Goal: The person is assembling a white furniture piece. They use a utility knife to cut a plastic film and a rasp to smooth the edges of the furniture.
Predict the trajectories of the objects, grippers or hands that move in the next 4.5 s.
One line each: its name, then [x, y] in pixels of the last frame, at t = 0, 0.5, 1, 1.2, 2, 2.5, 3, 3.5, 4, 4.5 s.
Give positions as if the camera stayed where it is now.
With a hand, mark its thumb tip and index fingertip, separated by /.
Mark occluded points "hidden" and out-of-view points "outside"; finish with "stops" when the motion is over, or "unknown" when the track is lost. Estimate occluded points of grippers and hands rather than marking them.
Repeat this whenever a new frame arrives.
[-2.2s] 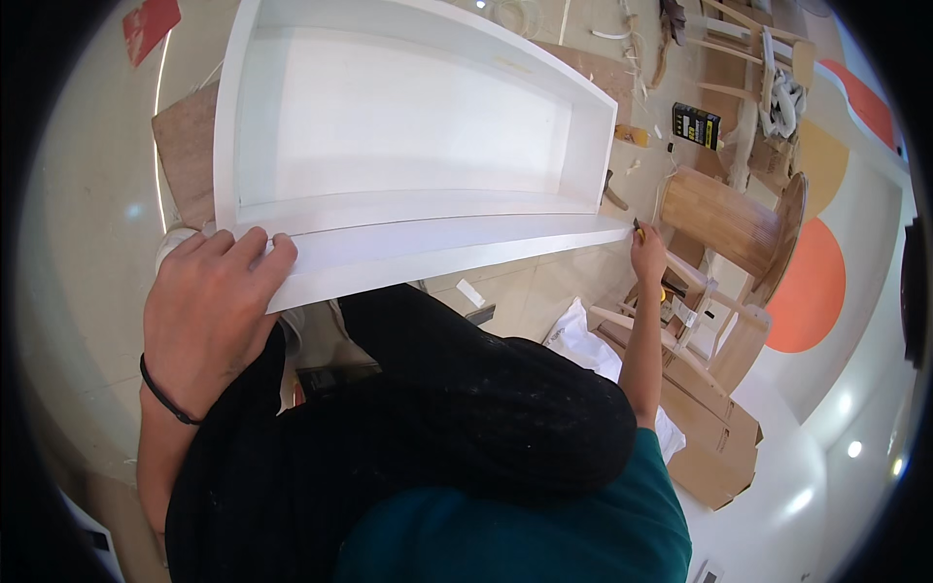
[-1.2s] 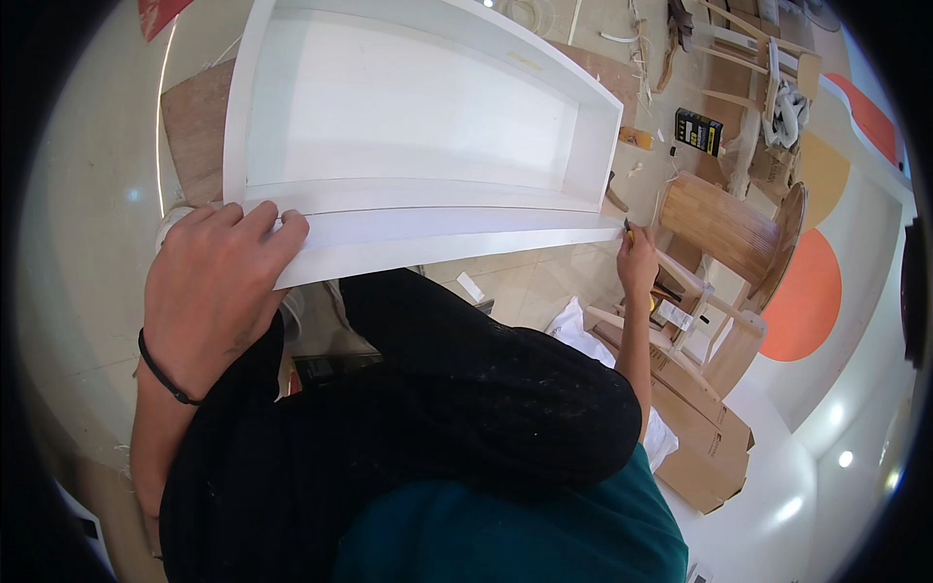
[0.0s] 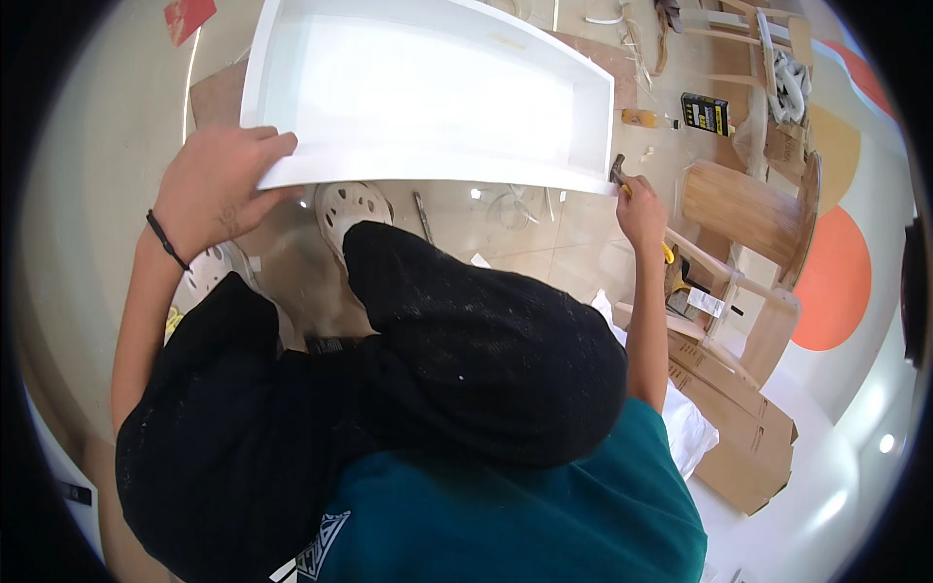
yellow utility knife: [624, 187] [649, 210] [641, 205] [630, 206] [649, 209] [635, 206] [627, 203] [643, 206] [632, 202] [623, 201]
left hand: [288, 188]/[273, 160] [245, 253]/[257, 185] [272, 229]/[254, 190] [268, 224]/[252, 193] [275, 226]/[255, 189] stops
right hand: [622, 190]/[622, 179] [643, 208]/[646, 200] [636, 207]/[638, 197] [628, 206]/[631, 196] [645, 210]/[648, 200] [633, 206]/[634, 196] [622, 206]/[624, 196] [639, 207]/[642, 196] [628, 203]/[630, 190] [619, 203]/[619, 191]

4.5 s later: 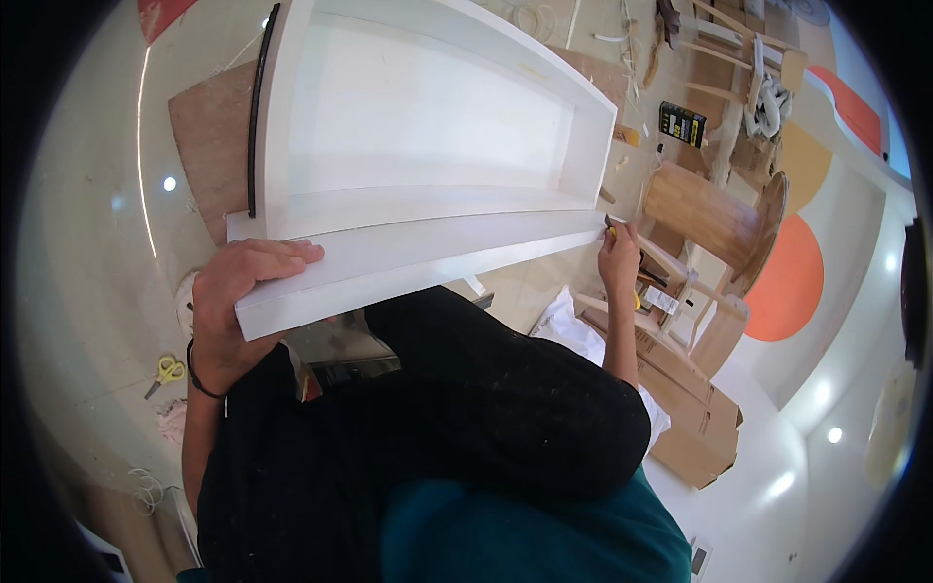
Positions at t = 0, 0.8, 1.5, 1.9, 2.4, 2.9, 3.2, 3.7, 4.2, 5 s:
yellow utility knife: [612, 232] [604, 233] [603, 232] [590, 235] [609, 229] [589, 233] [581, 225] [627, 237] [628, 252] [619, 235]
left hand: [320, 304]/[297, 269] [322, 306]/[302, 266] [319, 299]/[303, 265] [320, 300]/[306, 267] [322, 291]/[309, 257] [322, 300]/[302, 264] [321, 296]/[299, 264] [206, 349]/[285, 275] outside [276, 260]/[273, 211]
right hand: [608, 233]/[609, 221] [600, 235]/[600, 220] [601, 233]/[602, 221] [587, 238]/[589, 223] [606, 232]/[609, 217] [586, 235]/[587, 223] [580, 232]/[580, 213] [623, 237]/[627, 229] [625, 249]/[633, 244] [611, 217]/[613, 215]

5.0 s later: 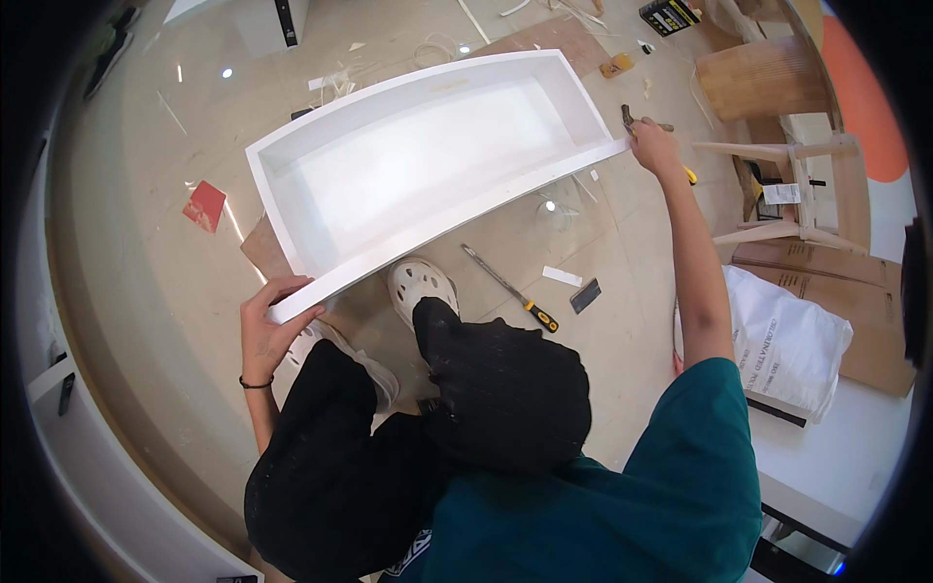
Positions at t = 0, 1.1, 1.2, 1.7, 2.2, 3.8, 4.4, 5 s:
yellow utility knife: [656, 149] [585, 152] [573, 156] [514, 174] [654, 130] [603, 150] [554, 163] [555, 158]
left hand: [315, 308]/[303, 282] [326, 305]/[309, 285] [326, 303]/[311, 285] [327, 301]/[312, 284] [278, 307]/[292, 288] [331, 305]/[318, 278] [343, 296]/[328, 275] [339, 302]/[325, 274]
right hand: [634, 138]/[637, 135] [582, 160]/[587, 152] [571, 166]/[577, 156] [513, 180]/[513, 164] [650, 130]/[648, 118] [603, 153]/[604, 144] [556, 173]/[555, 157] [549, 168]/[550, 147]

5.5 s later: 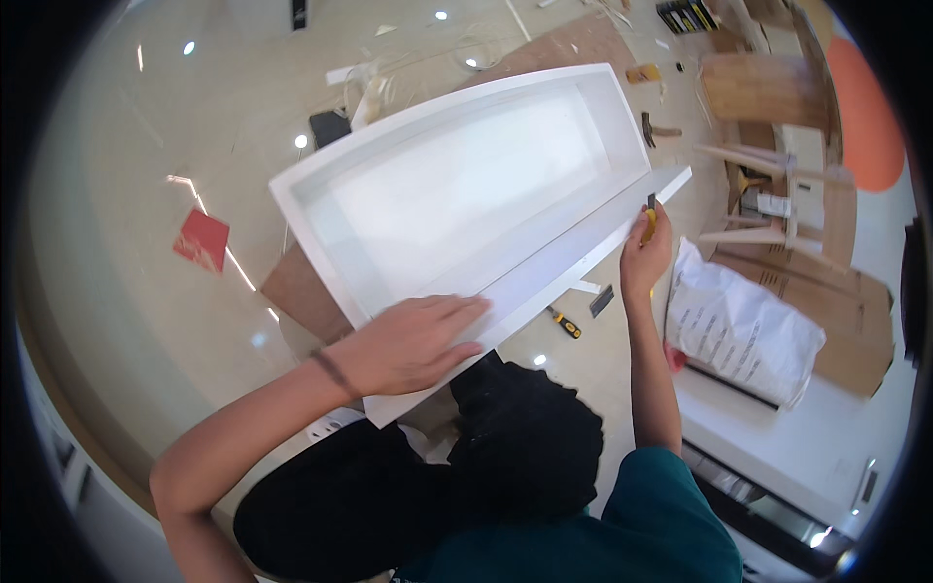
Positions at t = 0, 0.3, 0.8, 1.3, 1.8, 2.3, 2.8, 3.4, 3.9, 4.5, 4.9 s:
yellow utility knife: [650, 222] [629, 201] [635, 194] [629, 201] [625, 218] [602, 295] [623, 225] [611, 290] [572, 323] [614, 290] [556, 346]
left hand: [470, 347]/[479, 302] [572, 252]/[568, 239] [563, 203]/[549, 197] [340, 383]/[371, 341] [392, 377]/[425, 325] [394, 379]/[425, 322] [386, 381]/[427, 322] stops
right hand: [644, 215]/[652, 202] [626, 207]/[634, 193] [631, 197]/[638, 183] [629, 202]/[629, 187] [627, 223]/[624, 209] [583, 274]/[574, 247] [621, 230]/[622, 211] [594, 265]/[587, 240] [549, 296]/[540, 272] [588, 263]/[583, 244] [530, 322]/[523, 295]

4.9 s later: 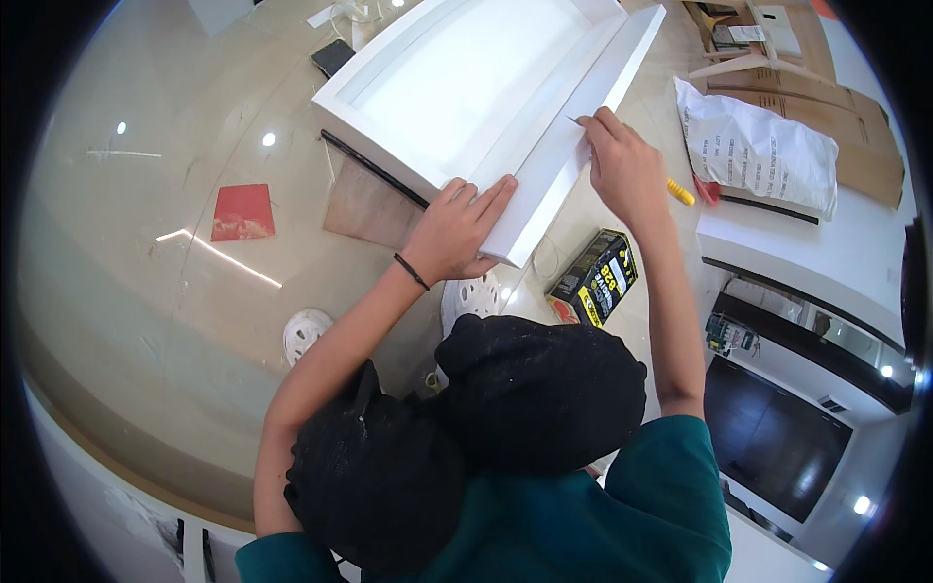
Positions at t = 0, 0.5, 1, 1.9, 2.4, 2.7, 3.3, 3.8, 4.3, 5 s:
yellow utility knife: [631, 160] [597, 236] [625, 90] [624, 193] [622, 94] [650, 125] [615, 213] [624, 190] [604, 255] [625, 90]
right hand: [601, 146]/[586, 126] [564, 207]/[545, 182] [624, 91]/[616, 79] [586, 176]/[566, 154] [623, 98]/[613, 84] [620, 109]/[605, 93] [574, 203]/[559, 176] [594, 177]/[579, 147] [557, 241]/[537, 209] [625, 95]/[617, 81]

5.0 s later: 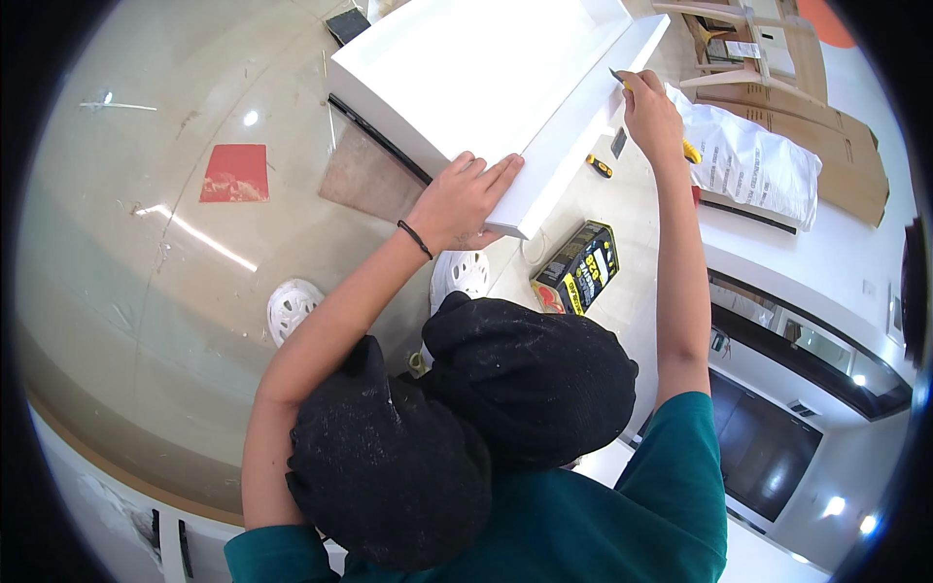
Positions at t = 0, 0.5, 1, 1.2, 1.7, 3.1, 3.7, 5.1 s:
yellow utility knife: [628, 87] [632, 159] [585, 257] [619, 129] [633, 71] [663, 88] [647, 117] [628, 164]
right hand: [628, 92]/[621, 78] [604, 141]/[589, 117] [548, 234]/[531, 206] [617, 134]/[611, 115] [634, 76]/[627, 60] [637, 67]/[626, 53] [618, 96]/[613, 86] [596, 144]/[586, 119]

